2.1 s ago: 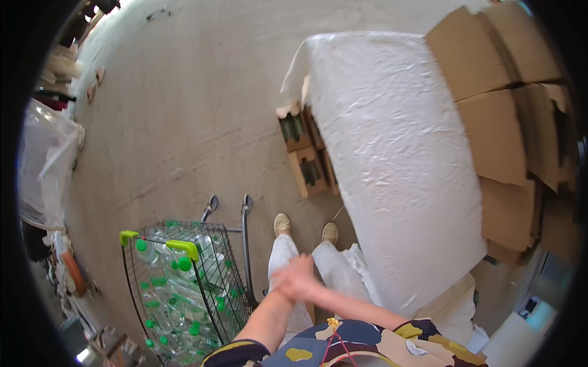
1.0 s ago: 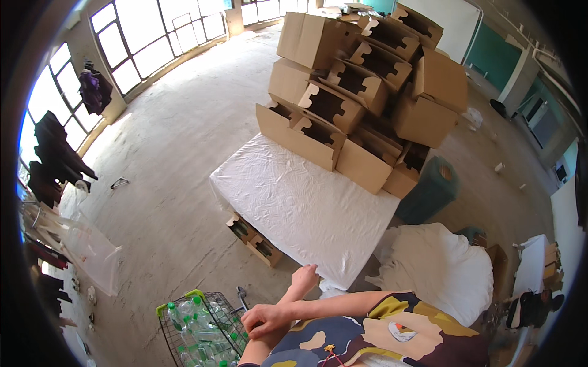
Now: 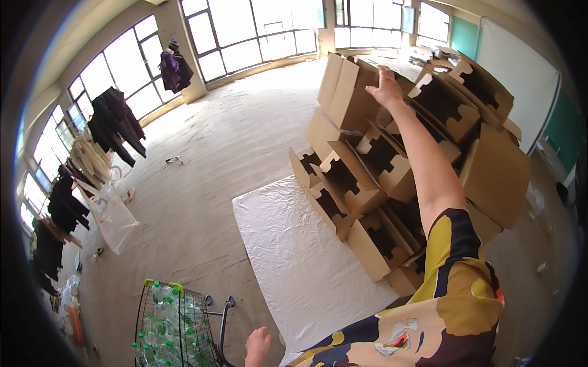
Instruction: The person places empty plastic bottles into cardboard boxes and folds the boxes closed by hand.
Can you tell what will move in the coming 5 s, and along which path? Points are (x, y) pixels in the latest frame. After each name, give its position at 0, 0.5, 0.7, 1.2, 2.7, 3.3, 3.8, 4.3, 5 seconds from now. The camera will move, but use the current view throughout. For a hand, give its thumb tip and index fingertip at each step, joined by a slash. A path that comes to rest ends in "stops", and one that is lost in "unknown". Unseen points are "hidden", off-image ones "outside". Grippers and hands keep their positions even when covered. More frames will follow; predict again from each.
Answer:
brown cardboard box: (349, 92) (348, 81) (311, 82) (285, 284) (295, 304) (292, 303) (303, 301) (299, 293) (300, 301)
clear plastic bottle with green cap: hidden hidden hidden hidden (184, 363) (181, 359) (181, 329) (303, 309) (316, 311)
left hand: (270, 337)/(265, 330) (268, 341)/(262, 335) (266, 339)/(261, 331) (226, 330)/(220, 327) (194, 362)/(188, 365) (188, 365)/(181, 364) (186, 338)/(173, 324) (304, 314)/(317, 310) (297, 305)/(300, 304)
right hand: (367, 87)/(380, 65) (366, 73)/(368, 68) (337, 78)/(339, 71) (312, 289)/(309, 289) (328, 326)/(317, 323) (315, 318)/(311, 313) (323, 304)/(328, 283) (326, 301)/(324, 290) (323, 301)/(320, 290)

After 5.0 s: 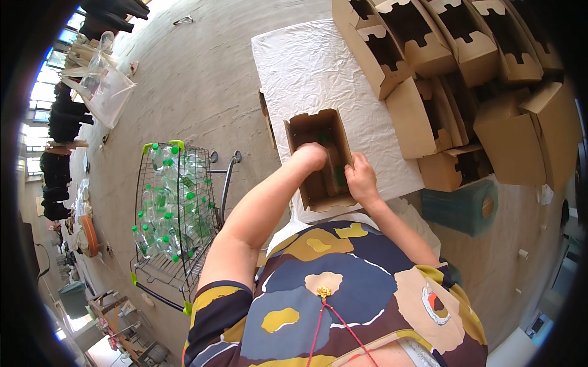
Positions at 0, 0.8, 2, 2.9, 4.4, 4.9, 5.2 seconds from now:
brown cardboard box: (320, 161) (339, 153) (351, 157) (322, 154) (335, 149) (346, 149) (352, 149)
clear plastic bottle with green cap: hidden hidden (167, 241) (327, 174) (338, 173) hidden hidden
left hand: (314, 165)/(317, 164) (267, 150)/(265, 140) (159, 243)/(164, 249) (320, 179)/(313, 143) (287, 146)/(279, 129) (173, 228)/(173, 227) (169, 227)/(176, 230)
right hand: (348, 165)/(347, 151) (367, 157)/(364, 147) (381, 159)/(382, 150) (352, 160)/(354, 160) (363, 155)/(361, 148) (376, 154)/(375, 146) (383, 153)/(383, 147)

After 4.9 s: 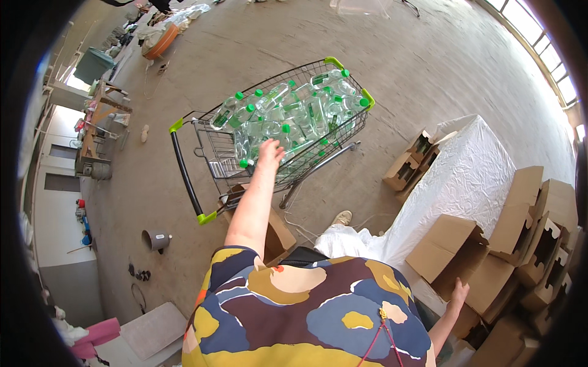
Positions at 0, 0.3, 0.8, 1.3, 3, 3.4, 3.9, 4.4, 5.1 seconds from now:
clear plastic bottle with green cap: hidden (260, 133) (270, 127) (291, 132) (453, 250) hidden hidden hidden hidden
left hand: (276, 140)/(273, 138) (264, 130)/(263, 137) (264, 121)/(267, 126) (285, 123)/(294, 126) (448, 266)/(457, 241) (473, 256)/(485, 243) (299, 121)/(296, 107) (286, 121)/(287, 107) (281, 131)/(270, 115)

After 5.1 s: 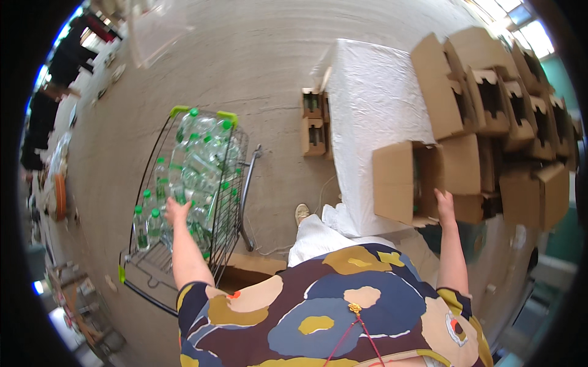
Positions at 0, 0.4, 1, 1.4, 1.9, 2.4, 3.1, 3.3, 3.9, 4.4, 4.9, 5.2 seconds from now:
brown cardboard box: (409, 182) (407, 178) (405, 176) (402, 172) (402, 174) (417, 179) (414, 178) (414, 179) (404, 178) (411, 180) (401, 180) (402, 180)
clear plastic bottle with green cap: (178, 191) (176, 209) (347, 198) (423, 190) (389, 177) (401, 181) (401, 181) (401, 181) (401, 181) (401, 181) hidden hidden
left hand: (189, 205)/(170, 200) (183, 215)/(173, 221) (333, 209)/(343, 202) (430, 197)/(411, 175) (396, 193)/(386, 170) (418, 187)/(423, 170) (407, 157)/(413, 137) (401, 151)/(407, 133) (397, 162)/(395, 155) (413, 158)/(399, 133) (414, 170)/(405, 145) (405, 166)/(404, 146)
right hand: (435, 189)/(433, 185) (430, 185)/(428, 188) (426, 185)/(423, 184) (421, 184)/(417, 185) (420, 185)/(415, 183) (421, 185)/(424, 168) (427, 205)/(440, 181) (422, 221)/(438, 190) (419, 202)/(433, 175) (411, 197)/(428, 176) (407, 193)/(411, 177) (410, 194)/(421, 176)

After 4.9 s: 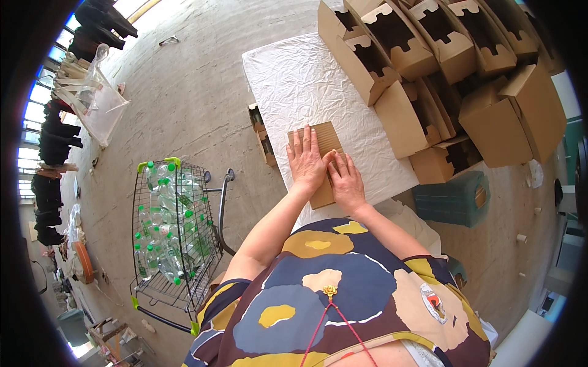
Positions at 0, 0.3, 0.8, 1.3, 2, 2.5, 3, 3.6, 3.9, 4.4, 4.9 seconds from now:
brown cardboard box: (319, 165) (321, 165) (323, 164) (327, 167) (328, 169) (329, 169) (308, 176) (269, 161) (287, 160) (320, 153) (315, 120)
left hand: (332, 151)/(312, 130) (321, 150)/(312, 130) (314, 147)/(289, 124) (317, 151)/(292, 126) (318, 152)/(301, 132) (314, 151)/(302, 135) (297, 179)/(278, 151) (263, 163)/(252, 141) (286, 163)/(267, 132) (326, 169)/(287, 129) (307, 179)/(291, 158)
right hand: (332, 176)/(330, 159) (336, 177)/(340, 154) (336, 172)/(350, 148) (348, 179)/(352, 181) (354, 184)/(348, 188) (353, 186)/(346, 190) (328, 201)/(332, 194) (283, 181)/(292, 177) (308, 176)/(321, 170) (336, 180)/(348, 167) (363, 172)/(381, 157)

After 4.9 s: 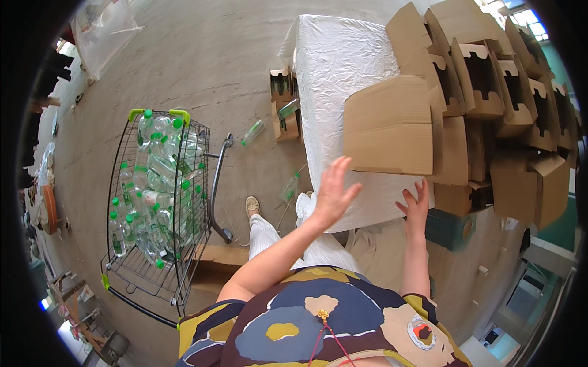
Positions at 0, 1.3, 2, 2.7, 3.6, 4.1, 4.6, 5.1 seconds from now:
brown cardboard box: (389, 127) (398, 147) (390, 167) (389, 156) (379, 159) (379, 176) (387, 140) (388, 168)
left hand: (360, 186)/(348, 157) (384, 190)/(393, 185) (365, 170)/(361, 130) (357, 135)/(356, 114) (358, 134)/(359, 114) (357, 144)/(373, 142) (349, 151)/(341, 108) (354, 193)/(348, 163)
right hand: (410, 191)/(425, 179) (419, 182)/(420, 167) (431, 179)/(431, 166) (435, 170)/(431, 157) (400, 171)/(413, 150) (425, 179)/(410, 170) (416, 190)/(428, 167) (411, 195)/(419, 178)

